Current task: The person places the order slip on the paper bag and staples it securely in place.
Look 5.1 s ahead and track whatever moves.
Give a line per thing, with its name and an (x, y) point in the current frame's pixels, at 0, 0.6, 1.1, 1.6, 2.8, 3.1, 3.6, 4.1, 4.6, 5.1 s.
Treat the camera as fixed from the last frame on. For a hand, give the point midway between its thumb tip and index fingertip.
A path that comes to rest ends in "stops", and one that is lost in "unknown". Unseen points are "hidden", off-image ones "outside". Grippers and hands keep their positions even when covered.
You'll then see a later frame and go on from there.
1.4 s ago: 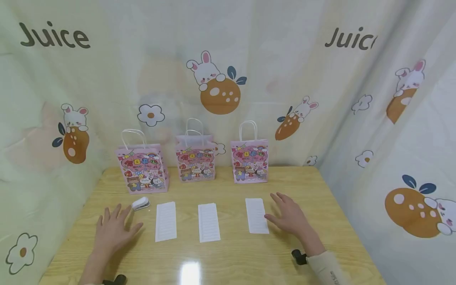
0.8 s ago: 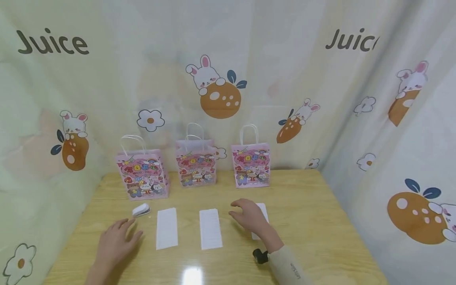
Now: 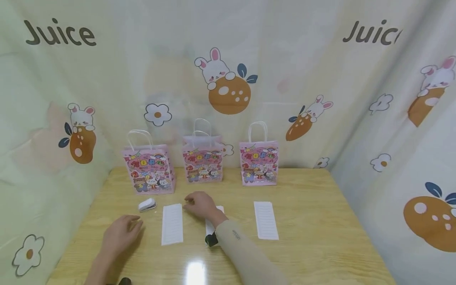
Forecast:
white paper order slip: (172, 224) (174, 224) (174, 223) (176, 219) (166, 172) stops
pink cartoon paper bag: (150, 170) (150, 170) (150, 170) (151, 171) (166, 178) stops
left hand: (152, 217) (142, 196) (132, 163) (143, 149) (160, 159) (165, 158) (166, 159) (149, 164) (157, 201) (157, 205)
right hand: (193, 201) (188, 203) (188, 204) (190, 197) (180, 156) stops

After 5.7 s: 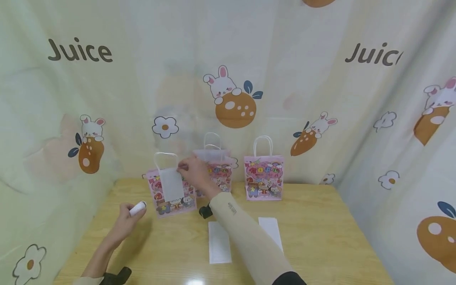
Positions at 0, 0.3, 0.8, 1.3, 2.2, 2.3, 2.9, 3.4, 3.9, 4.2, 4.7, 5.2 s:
small white stapler: (138, 208) (142, 199) (150, 180) (163, 166) (164, 163) (165, 163) (163, 165) (165, 165) (166, 169) (164, 164) (167, 164) (166, 166)
left hand: (150, 206) (155, 195) (164, 177) (172, 164) (175, 162) (176, 162) (174, 164) (176, 164) (179, 168) (176, 164) (179, 164) (179, 166)

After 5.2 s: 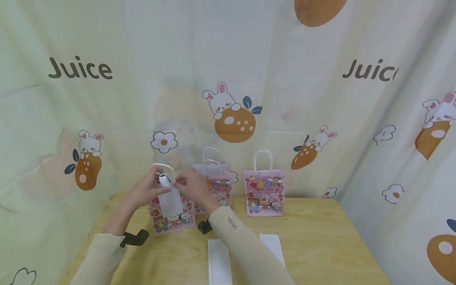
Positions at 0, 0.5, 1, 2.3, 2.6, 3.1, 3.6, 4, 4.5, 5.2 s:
small white stapler: (165, 181) (166, 184) (165, 182) (166, 186) (165, 184) (133, 195) (135, 237) (142, 240) (150, 243) (150, 247)
white paper order slip: (170, 202) (170, 202) (168, 202) (169, 207) (169, 203) (165, 193) stops
left hand: (178, 180) (180, 184) (181, 183) (179, 188) (178, 184) (147, 192) (148, 228) (161, 234) (169, 237) (167, 242)
right hand: (184, 182) (183, 182) (182, 184) (179, 191) (177, 187) (180, 177) (183, 175) (186, 168) (210, 180) (244, 201)

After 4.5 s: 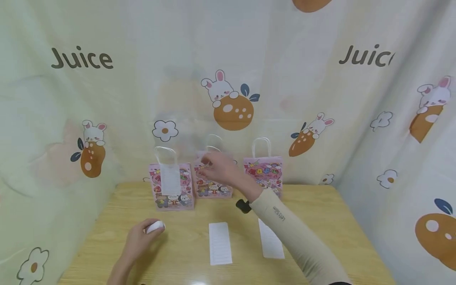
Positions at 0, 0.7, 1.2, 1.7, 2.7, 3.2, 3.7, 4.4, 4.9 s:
white paper order slip: (220, 243) (220, 243) (220, 243) (220, 243) (220, 243) (219, 241) (220, 243) (219, 233) (221, 204)
left hand: (172, 221) (170, 226) (170, 228) (170, 229) (173, 235) (196, 238) (206, 235) (203, 225) (199, 212)
right hand: (210, 167) (243, 188) (246, 204) (243, 218) (233, 225) (232, 224) (235, 226) (233, 211) (234, 190)

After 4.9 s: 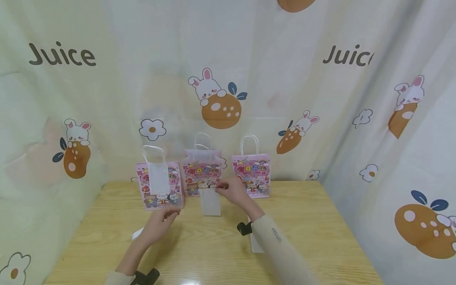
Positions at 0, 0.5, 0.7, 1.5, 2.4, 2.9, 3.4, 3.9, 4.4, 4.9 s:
white paper order slip: (210, 202) (206, 182) (204, 177) (205, 172) (214, 180) (214, 186) stops
pink cartoon paper bag: (202, 174) (202, 174) (202, 174) (202, 174) (213, 185) (211, 191) stops
left hand: (189, 210) (188, 190) (188, 184) (193, 177) (207, 163) (215, 169) (214, 172) (214, 171) (198, 169) (163, 206)
right hand: (223, 188) (220, 170) (218, 166) (219, 160) (229, 168) (228, 171) stops

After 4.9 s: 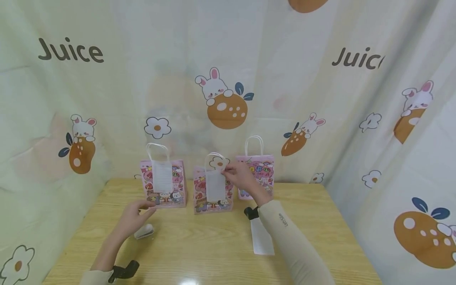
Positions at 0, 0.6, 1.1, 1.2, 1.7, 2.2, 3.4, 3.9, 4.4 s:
small white stapler: (144, 232) (145, 230) (144, 230) (145, 229) (155, 211) (172, 199) (214, 168) (214, 168) (213, 172)
left hand: (166, 205) (160, 223) (160, 226) (160, 224) (167, 205) (185, 193) (225, 164) (224, 166) (223, 173)

